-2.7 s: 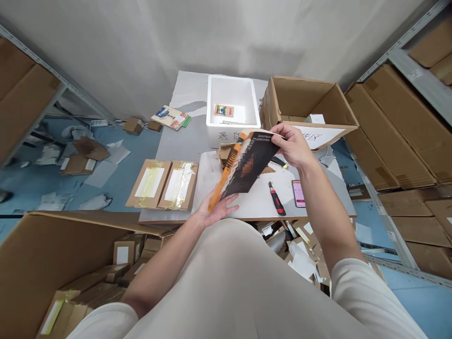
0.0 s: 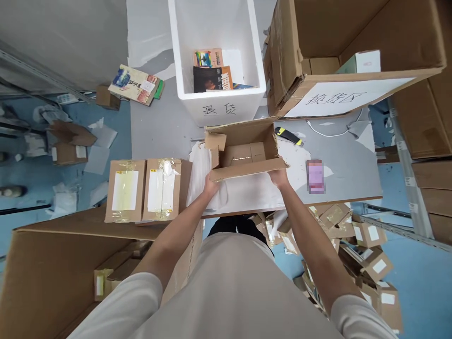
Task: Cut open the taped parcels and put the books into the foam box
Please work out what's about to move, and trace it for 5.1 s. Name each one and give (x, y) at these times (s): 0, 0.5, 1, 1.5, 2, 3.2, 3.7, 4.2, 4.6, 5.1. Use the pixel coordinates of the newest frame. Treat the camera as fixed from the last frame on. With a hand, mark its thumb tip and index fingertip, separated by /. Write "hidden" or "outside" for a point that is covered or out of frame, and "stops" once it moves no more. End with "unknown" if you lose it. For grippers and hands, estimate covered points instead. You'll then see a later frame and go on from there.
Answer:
wide opened cardboard box: (244, 151) (302, 165) outside outside (354, 287) hidden hidden hidden hidden hidden
white foam wrapping sheet: hidden (245, 238) (342, 260) (339, 291) (325, 239) stops
small taped cardboard parcel: (165, 190) (165, 190) (165, 190) (165, 190) (165, 190) (165, 190) (162, 194) (183, 187) (242, 179) (241, 180)
right hand: (263, 168)/(265, 158) (320, 231)/(352, 199) outside outside (344, 307)/(343, 295) (383, 323)/(368, 276) (189, 167)/(191, 158) (197, 174)/(198, 166) (261, 197)/(265, 181) (259, 203)/(265, 182)

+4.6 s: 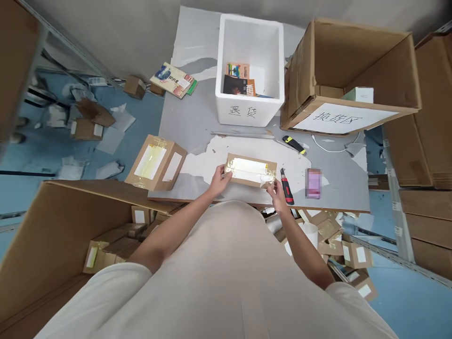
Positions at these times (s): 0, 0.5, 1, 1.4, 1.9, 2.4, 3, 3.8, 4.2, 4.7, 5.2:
small taped cardboard parcel: (251, 171) (251, 173) (250, 172) (249, 172) (248, 172) (249, 175) (248, 170) (248, 170) (246, 169) (248, 171) (249, 162)
red and black utility knife: (287, 187) (287, 187) (287, 187) (287, 187) (287, 187) (287, 187) (287, 187) (287, 187) (287, 187) (287, 187) (274, 179)
left hand: (231, 173)/(226, 165) (235, 189)/(227, 169) (229, 177)/(228, 172) (226, 173)/(228, 171) (227, 188)/(225, 176) (226, 172)/(225, 176) (221, 181)/(221, 171) (225, 168)/(227, 169) (221, 179)/(224, 170) (227, 176)/(225, 173) (235, 173)/(221, 160)
right hand: (267, 187)/(271, 176) (263, 194)/(270, 179) (267, 184)/(268, 176) (268, 181)/(265, 178) (266, 193)/(267, 181) (272, 175)/(269, 175) (272, 183)/(272, 173) (268, 170)/(264, 174) (271, 182)/(267, 172) (270, 176)/(266, 173) (277, 170)/(276, 167)

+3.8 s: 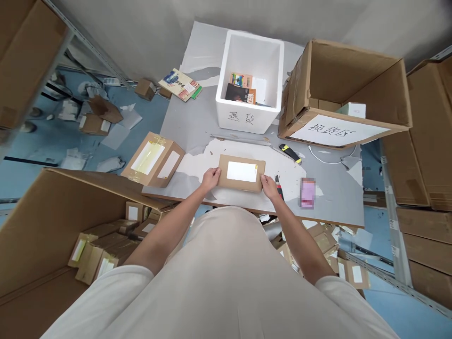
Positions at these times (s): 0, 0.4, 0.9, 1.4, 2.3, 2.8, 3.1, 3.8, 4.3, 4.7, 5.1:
small taped cardboard parcel: (242, 173) (240, 173) (241, 175) (243, 166) (243, 164) (242, 163) (241, 163) (243, 164) (243, 165) stops
red and black utility knife: (279, 187) (279, 187) (279, 187) (265, 177) (243, 162) (242, 163) (244, 159) (246, 164) (249, 166) (276, 171) (295, 177)
left hand: (220, 170)/(222, 172) (215, 181)/(219, 172) (220, 177)/(219, 175) (229, 176)/(216, 162) (234, 178)/(236, 171) stops
right hand: (262, 175)/(258, 179) (264, 187)/(261, 178) (263, 181)/(260, 178) (271, 176)/(271, 173) (252, 168)/(233, 162) (241, 168)/(229, 161) (240, 167)/(229, 160) (244, 168)/(231, 162) (251, 170)/(240, 165) (284, 174)/(267, 169) (302, 183)/(282, 173)

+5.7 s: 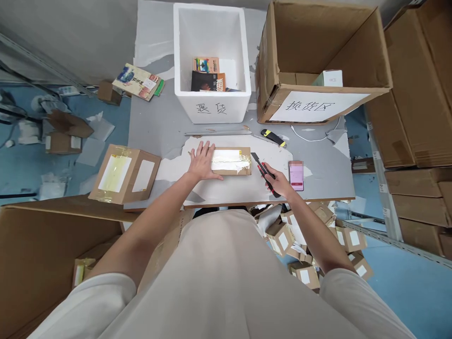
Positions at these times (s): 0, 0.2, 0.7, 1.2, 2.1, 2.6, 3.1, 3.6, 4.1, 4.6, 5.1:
small taped cardboard parcel: (227, 161) (228, 162) (226, 159) (217, 158) (214, 168) (214, 170) (217, 171) (216, 169) (217, 170) (219, 170) (222, 175)
red and black utility knife: (266, 174) (267, 173) (267, 178) (232, 174) (231, 196) (251, 174) (254, 185) (260, 187) (266, 188) (250, 175) (252, 174)
left hand: (224, 179)/(215, 145) (222, 180)/(217, 148) (224, 175)/(214, 146) (199, 172)/(203, 164) (201, 151)/(205, 144) (199, 178)/(194, 156) (218, 186)/(210, 160) (220, 183)/(209, 159) (215, 183)/(202, 157) (198, 181)/(196, 176) (196, 179)/(199, 175)
right hand: (265, 176)/(264, 164) (264, 174)/(262, 161) (266, 182)/(264, 170) (229, 172)/(233, 169) (224, 196)/(233, 193) (245, 178)/(250, 170) (251, 191)/(254, 175) unknown

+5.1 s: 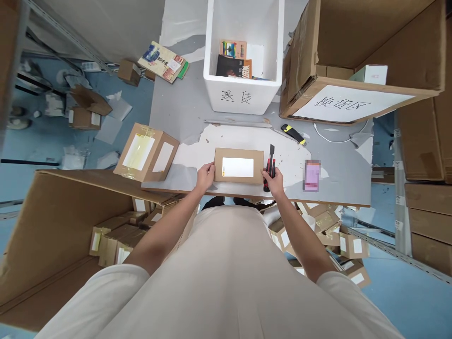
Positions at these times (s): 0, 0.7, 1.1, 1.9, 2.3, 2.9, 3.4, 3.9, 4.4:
small taped cardboard parcel: (239, 166) (238, 165) (238, 161) (238, 159) (238, 158) (241, 158) (239, 148) (239, 155) (239, 156)
red and black utility knife: (269, 169) (273, 164) (267, 150) (270, 162) (285, 173) (278, 177) (287, 180) (255, 166) (253, 187)
left hand: (213, 167)/(215, 164) (218, 171)/(214, 168) (228, 175)/(234, 172) (227, 172)/(234, 171) (234, 175)/(232, 157) (235, 174)/(231, 143) (239, 166)/(224, 140) (228, 178)/(224, 164) (239, 145)/(235, 130)
right hand: (263, 172)/(266, 170) (264, 169)/(270, 169) (261, 160)/(262, 152) (277, 168)/(259, 162) (285, 176)/(285, 163) (277, 180)/(272, 168) (282, 182)/(283, 170) (253, 166)/(256, 164) (253, 182)/(253, 185)

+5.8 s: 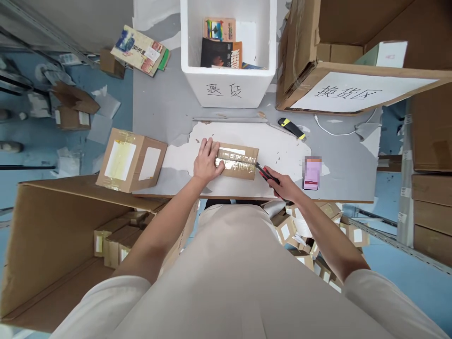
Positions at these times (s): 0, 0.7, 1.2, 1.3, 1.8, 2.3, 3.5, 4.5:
red and black utility knife: (268, 176) (267, 186) (275, 169) (272, 168) (265, 190) (265, 190) (265, 190) hidden
left hand: (224, 162)/(219, 143) (225, 160)/(218, 142) (221, 164)/(215, 145) (219, 168)/(215, 150) (210, 187)/(212, 174) (206, 189)/(210, 179) (206, 167)/(212, 165) (214, 171)/(215, 138)
right hand: (269, 183)/(265, 167) (266, 192)/(264, 177) (274, 182)/(276, 167) (271, 182)/(273, 167) (249, 161)/(250, 143) (255, 143)/(253, 136) (259, 172)/(247, 168) (247, 180)/(249, 154)

